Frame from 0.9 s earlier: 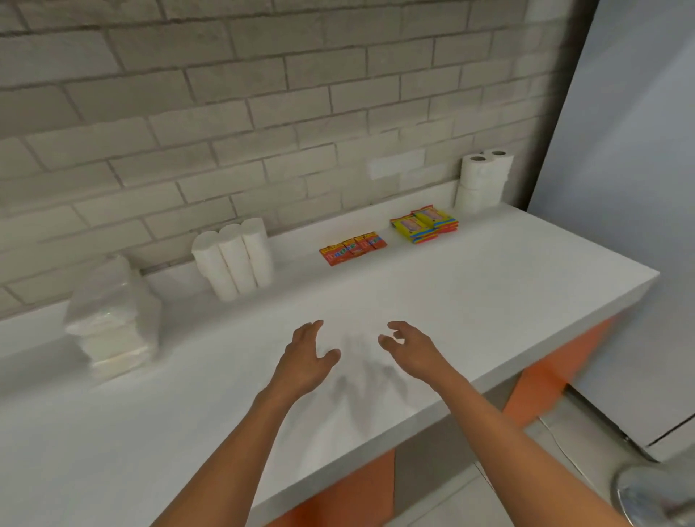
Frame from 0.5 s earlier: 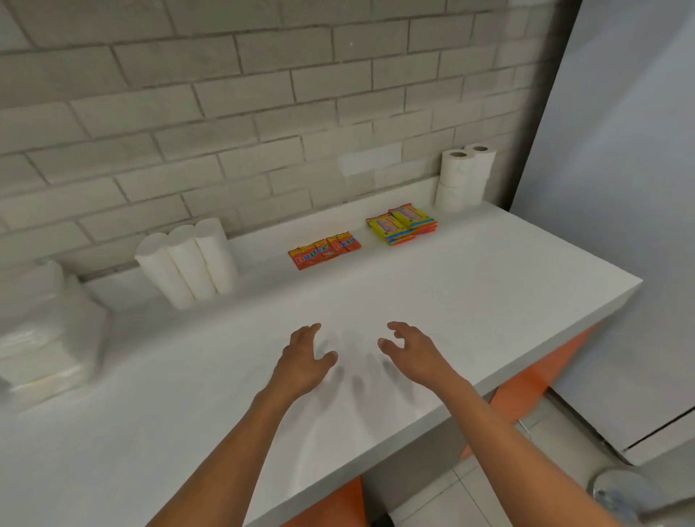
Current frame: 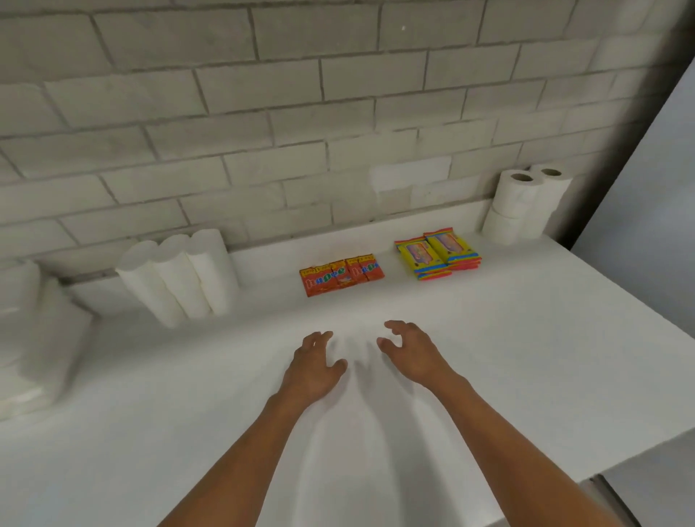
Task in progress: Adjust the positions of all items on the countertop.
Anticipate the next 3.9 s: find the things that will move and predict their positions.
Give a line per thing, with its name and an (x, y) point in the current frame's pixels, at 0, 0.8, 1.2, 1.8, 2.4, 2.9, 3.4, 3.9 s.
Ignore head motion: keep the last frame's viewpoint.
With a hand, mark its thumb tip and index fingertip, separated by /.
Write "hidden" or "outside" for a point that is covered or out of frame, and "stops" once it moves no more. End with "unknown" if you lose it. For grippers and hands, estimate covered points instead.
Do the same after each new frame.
left hand: (345, 358)/(329, 330) (334, 302)/(316, 282) (346, 299)/(329, 281) (342, 296)/(325, 282) (336, 293)/(317, 282) (336, 293)/(317, 283) (334, 293)/(316, 281) (325, 301)/(306, 285)
right hand: (379, 338)/(385, 323) (361, 287)/(360, 270) (356, 285)/(346, 267) (349, 288)/(340, 272) (344, 290)/(335, 272) (343, 292)/(334, 273) (343, 288)/(333, 271) (346, 294)/(341, 276)

